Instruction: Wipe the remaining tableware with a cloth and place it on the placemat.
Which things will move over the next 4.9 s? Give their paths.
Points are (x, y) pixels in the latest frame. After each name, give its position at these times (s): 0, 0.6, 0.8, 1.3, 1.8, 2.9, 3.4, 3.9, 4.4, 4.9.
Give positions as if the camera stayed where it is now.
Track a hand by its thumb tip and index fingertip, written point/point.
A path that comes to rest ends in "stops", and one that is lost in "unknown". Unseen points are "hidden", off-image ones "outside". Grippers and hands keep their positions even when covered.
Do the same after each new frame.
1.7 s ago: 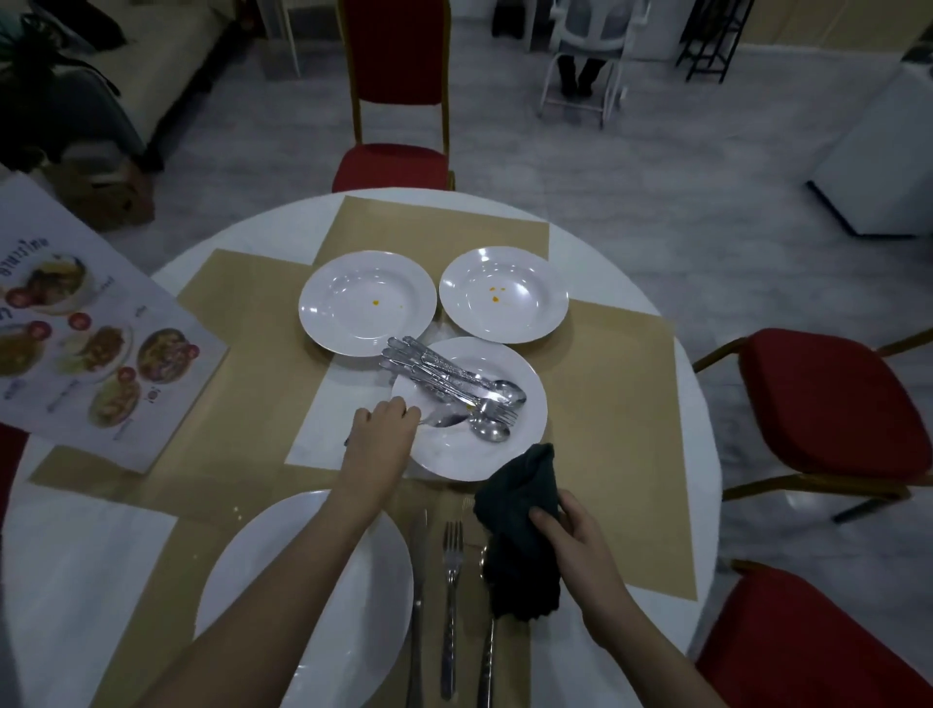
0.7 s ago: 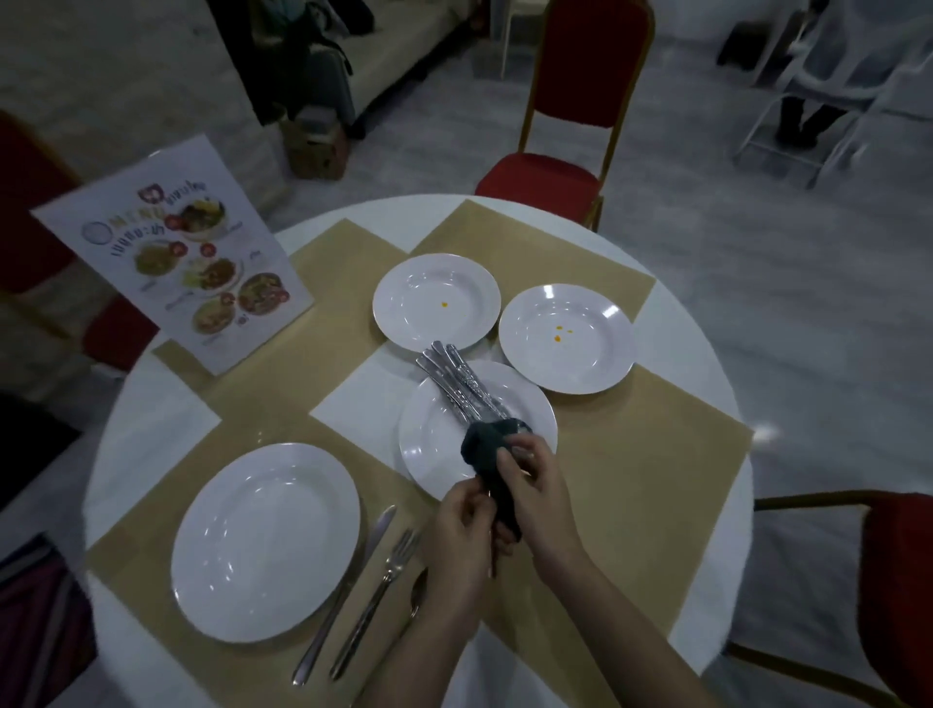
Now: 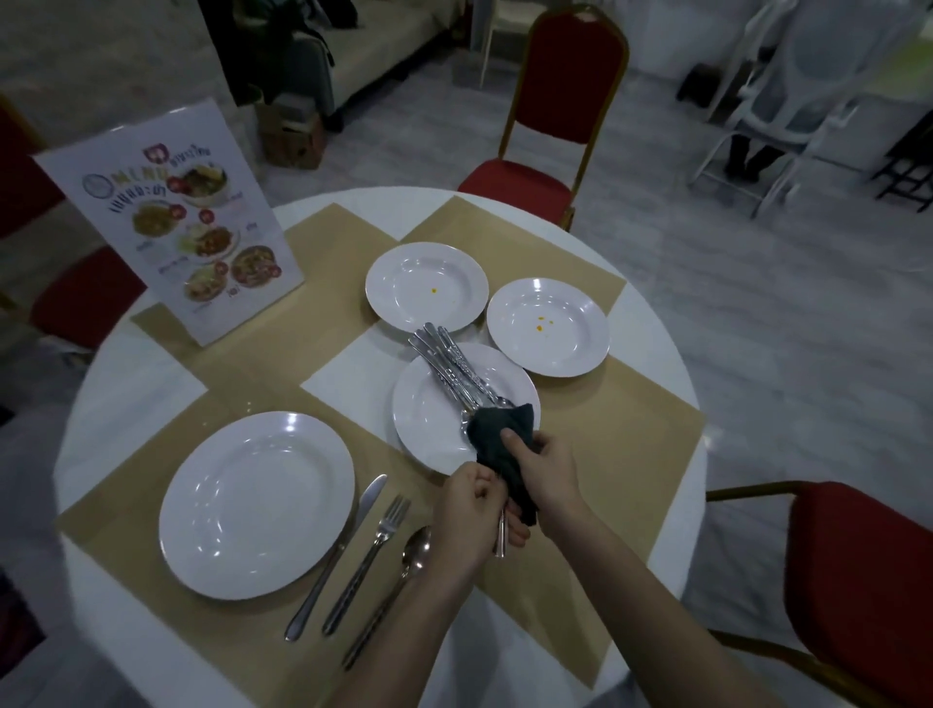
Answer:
dark green cloth: (501, 450) (531, 443) (551, 442) (552, 433) (553, 415) (683, 391) (598, 397) (586, 406) (585, 413) (566, 415)
silver spoon: (501, 499) (547, 476) (563, 483) (564, 470) (576, 458) (628, 422) (616, 398) stops
silver fork: hidden hidden hidden hidden hidden hidden hidden hidden (457, 392) (456, 414)
left hand: (496, 478)/(502, 487) (548, 465)/(555, 470) (569, 481)/(575, 487) (568, 466)/(574, 474) (580, 455)/(584, 464) (638, 432)/(650, 438) (541, 447)/(553, 464) (461, 406)/(473, 382) (439, 406)/(458, 397) (463, 435)/(466, 436)
right hand: (501, 432)/(502, 448) (525, 427)/(526, 435) (542, 425)/(542, 429) (542, 416)/(536, 416) (545, 399)/(539, 398) (680, 360)/(674, 373) (596, 363)/(577, 377) (583, 383)/(568, 379) (584, 390)/(572, 382) (567, 391)/(557, 387)

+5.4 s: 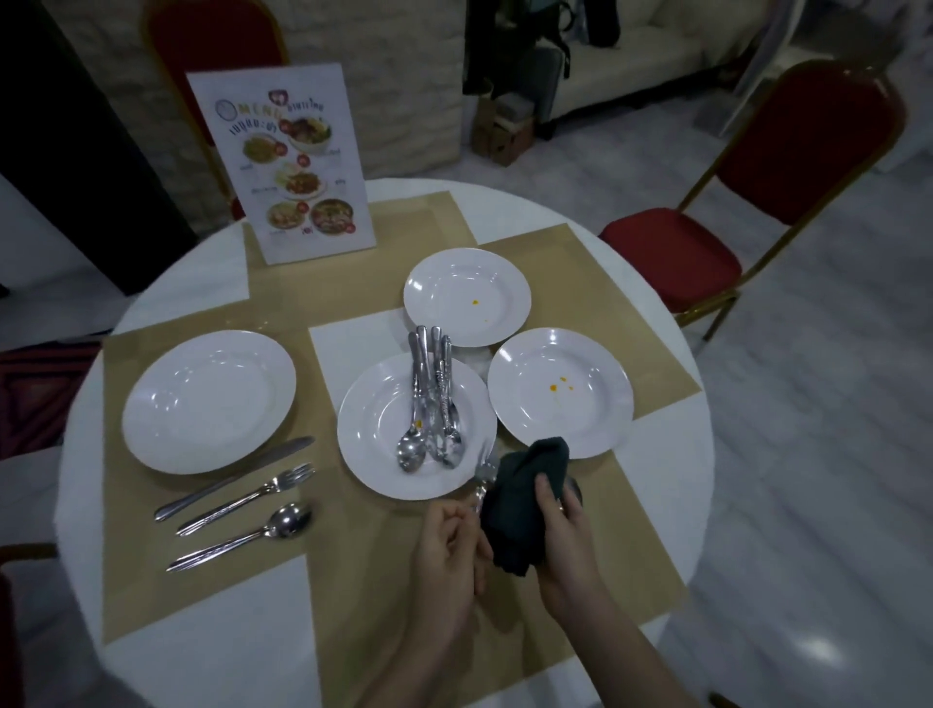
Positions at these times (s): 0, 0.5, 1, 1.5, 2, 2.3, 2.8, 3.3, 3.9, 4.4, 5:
dark green cloth: (520, 502) (522, 504) (504, 519) (512, 499) (503, 521) (515, 507) (550, 499) (656, 532) (645, 552) (562, 520) (464, 465)
silver fork: (480, 496) (522, 549) (522, 568) (522, 586) (521, 606) (529, 573) (558, 582) (543, 556) (554, 579) stops
left hand: (471, 513)/(473, 528) (518, 556)/(526, 572) (499, 550)/(508, 566) (509, 548)/(521, 566) (511, 577)/(524, 601) (515, 586)/(531, 609) (540, 603)/(556, 629) (539, 590)/(544, 601) (551, 575)/(553, 599) (479, 535)/(478, 555) (411, 385)/(418, 373)
right hand: (536, 474)/(531, 461) (530, 479)/(521, 488) (504, 506)/(499, 535) (509, 485)/(501, 500) (501, 502)/(499, 512) (512, 486)/(508, 493) (546, 484)/(550, 499) (657, 513)/(653, 512) (644, 531)/(640, 528) (558, 500)/(556, 496) (465, 446)/(464, 442)

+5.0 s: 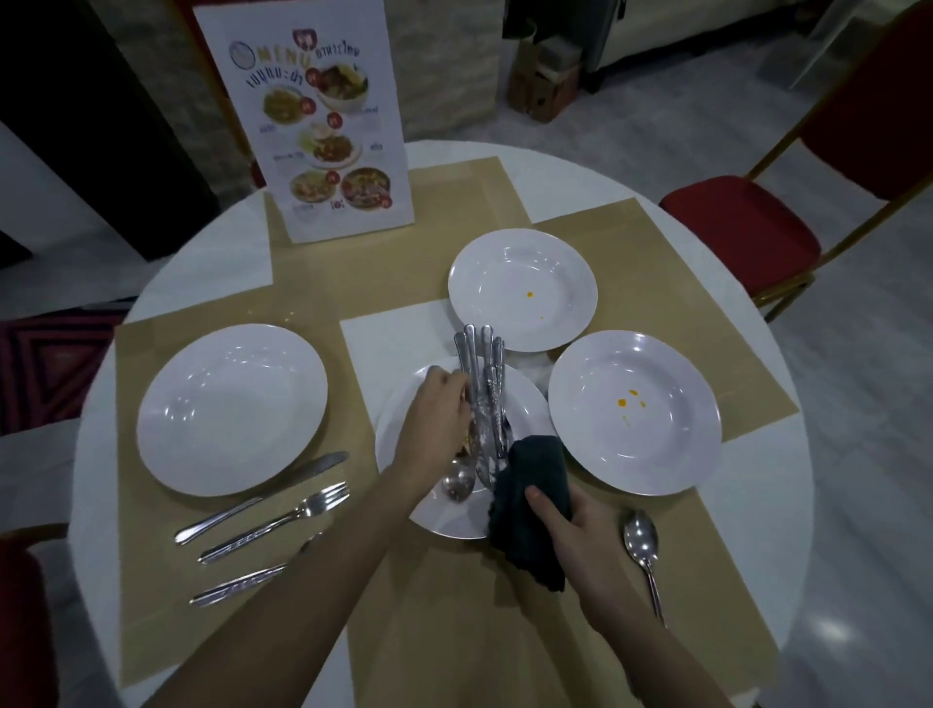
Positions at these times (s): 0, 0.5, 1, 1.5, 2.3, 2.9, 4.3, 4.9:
dark green cloth: (528, 508) (549, 506) (567, 515) (618, 517) (603, 584) (629, 546) (622, 585) (617, 591)
silver table knife: hidden (466, 418) (453, 427) (551, 466) (602, 577) (644, 671) (622, 594) (617, 608)
left hand: (461, 401)/(468, 386) (428, 404)/(456, 404) (406, 400)/(417, 415) (526, 489)/(538, 505) (606, 649)/(636, 685) (617, 693)/outside (608, 638)/(624, 647) (602, 640)/(629, 639)
right hand: (530, 486)/(526, 478) (552, 485)/(546, 473) (569, 492)/(560, 485) (644, 494)/(618, 477) (606, 557)/(588, 559) (638, 517)/(626, 522) (623, 558)/(601, 556) (609, 578)/(592, 573)

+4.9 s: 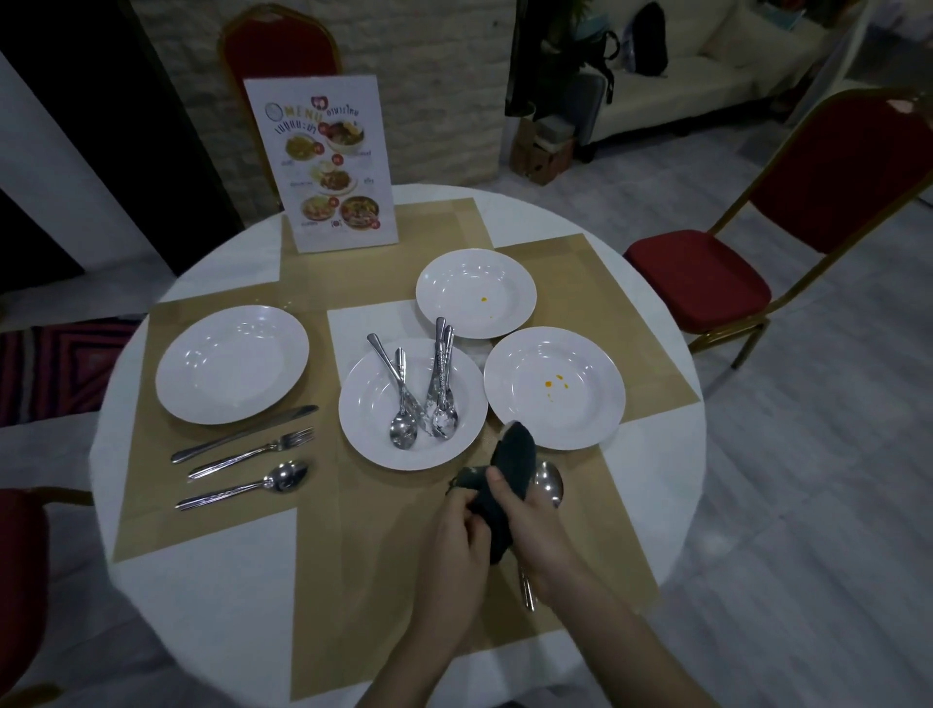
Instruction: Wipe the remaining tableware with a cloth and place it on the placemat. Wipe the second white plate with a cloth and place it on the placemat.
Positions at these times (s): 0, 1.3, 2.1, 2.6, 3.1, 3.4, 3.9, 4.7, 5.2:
dark green cloth: (497, 485) (594, 498) (600, 533) (609, 534) (621, 523) (643, 516) (664, 410) (533, 413) (532, 433)
silver table knife: (485, 482) (466, 538) (500, 533) (507, 532) (528, 589) stops
white deep plate: (554, 387) (554, 387) (554, 387) (554, 387) (554, 387) (553, 386) (556, 394) (532, 462) (544, 478)
left hand: (477, 512)/(493, 505) (462, 562)/(460, 572) (504, 549)/(498, 550) (512, 538)/(506, 537) (520, 450)/(518, 458) (529, 428)/(526, 432) (519, 441)/(519, 422) (494, 533)/(498, 494) (503, 557)/(503, 511)
right hand: (490, 472)/(481, 474) (591, 481)/(588, 486) (598, 517)/(595, 515) (607, 516)/(601, 516) (623, 501)/(614, 504) (665, 490)/(656, 493) (665, 428)/(675, 408) (555, 426)/(549, 420) (565, 469)/(543, 443)

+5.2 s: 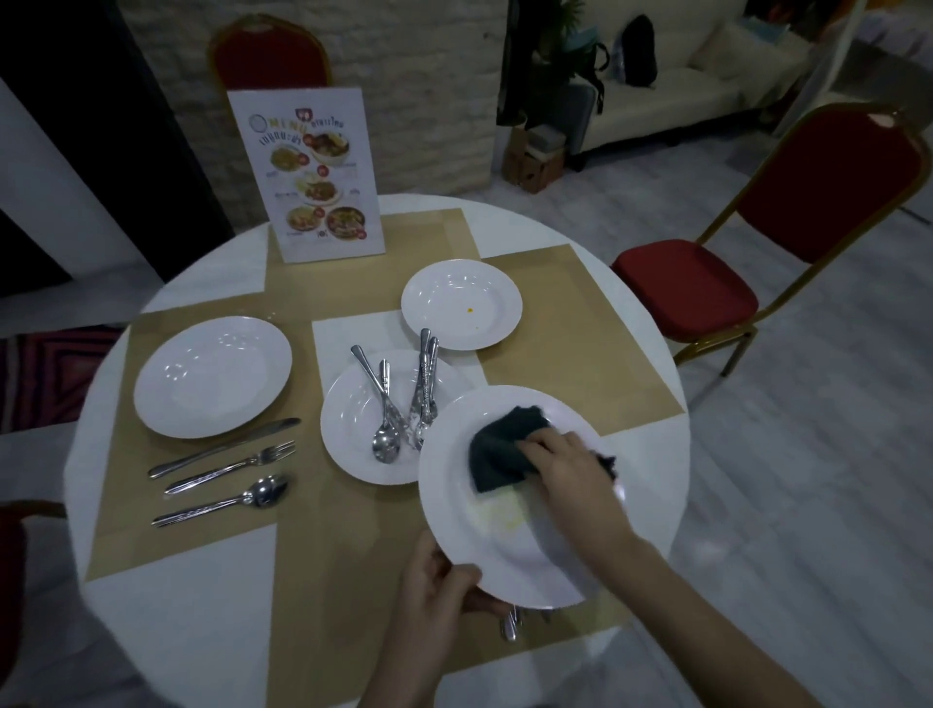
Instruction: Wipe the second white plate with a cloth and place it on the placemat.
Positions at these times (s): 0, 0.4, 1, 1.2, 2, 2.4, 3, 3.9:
dark green cloth: (512, 448) (525, 485) (529, 488) (449, 491) (535, 495) (470, 520) (497, 530) (537, 486)
white deep plate: (522, 495) (491, 512) (498, 526) (520, 508) (481, 509) (486, 504) (481, 508) (524, 540)
left hand: (477, 577)/(479, 530) (448, 601)/(449, 543) (458, 622)/(449, 552) (471, 588)/(470, 528) (448, 603)/(435, 540) (459, 595)/(442, 539) (449, 598)/(439, 541) (490, 606)/(482, 543)
right hand: (545, 484)/(523, 459) (569, 521)/(554, 500) (561, 504)/(539, 481) (480, 519)/(452, 488) (568, 516)/(542, 493) (495, 569)/(464, 541) (522, 560)/(494, 537) (567, 485)/(552, 454)

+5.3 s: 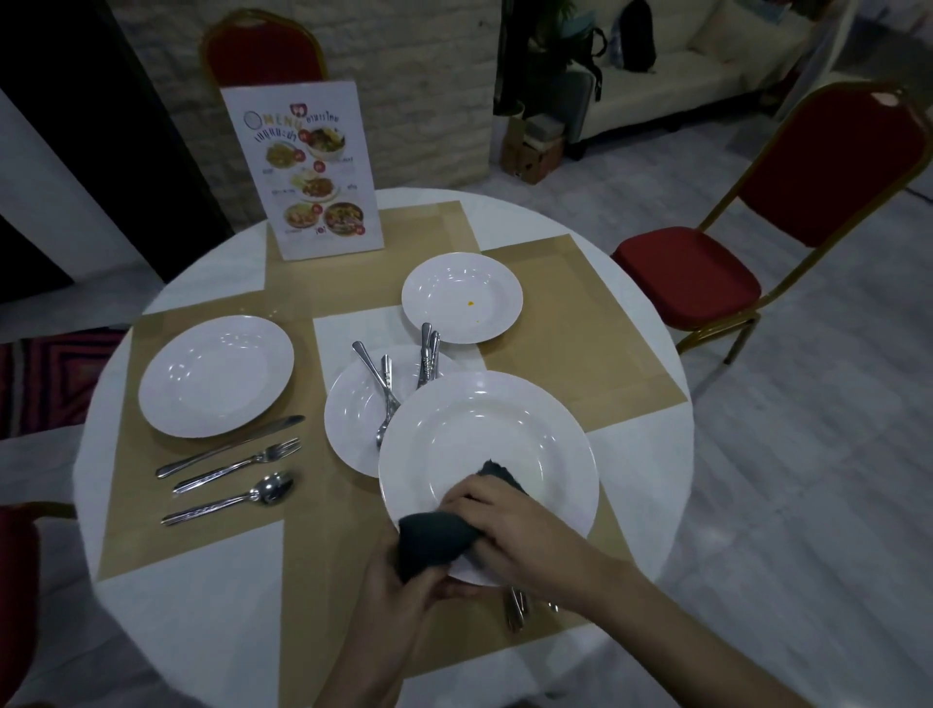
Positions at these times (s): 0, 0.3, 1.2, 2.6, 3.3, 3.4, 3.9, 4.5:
dark green cloth: (445, 530) (568, 517) (498, 439) (523, 474) (485, 514) (454, 534) (417, 606) (470, 560)
white deep plate: (488, 477) (488, 499) (533, 506) (487, 518) (481, 518) (475, 523) (423, 578) (434, 570)
left hand: (462, 572)/(458, 538) (442, 596)/(441, 536) (476, 586)/(486, 522) (435, 598)/(441, 549) (421, 560)/(434, 536) (405, 555)/(417, 536) (343, 611)/(352, 618) (350, 609)/(349, 602)
right hand: (472, 526)/(441, 513) (577, 545)/(546, 527) (522, 424)/(516, 413) (557, 482)/(557, 473) (512, 550)/(489, 511) (470, 588)/(447, 534) (447, 619)/(430, 597) (511, 625)/(477, 567)

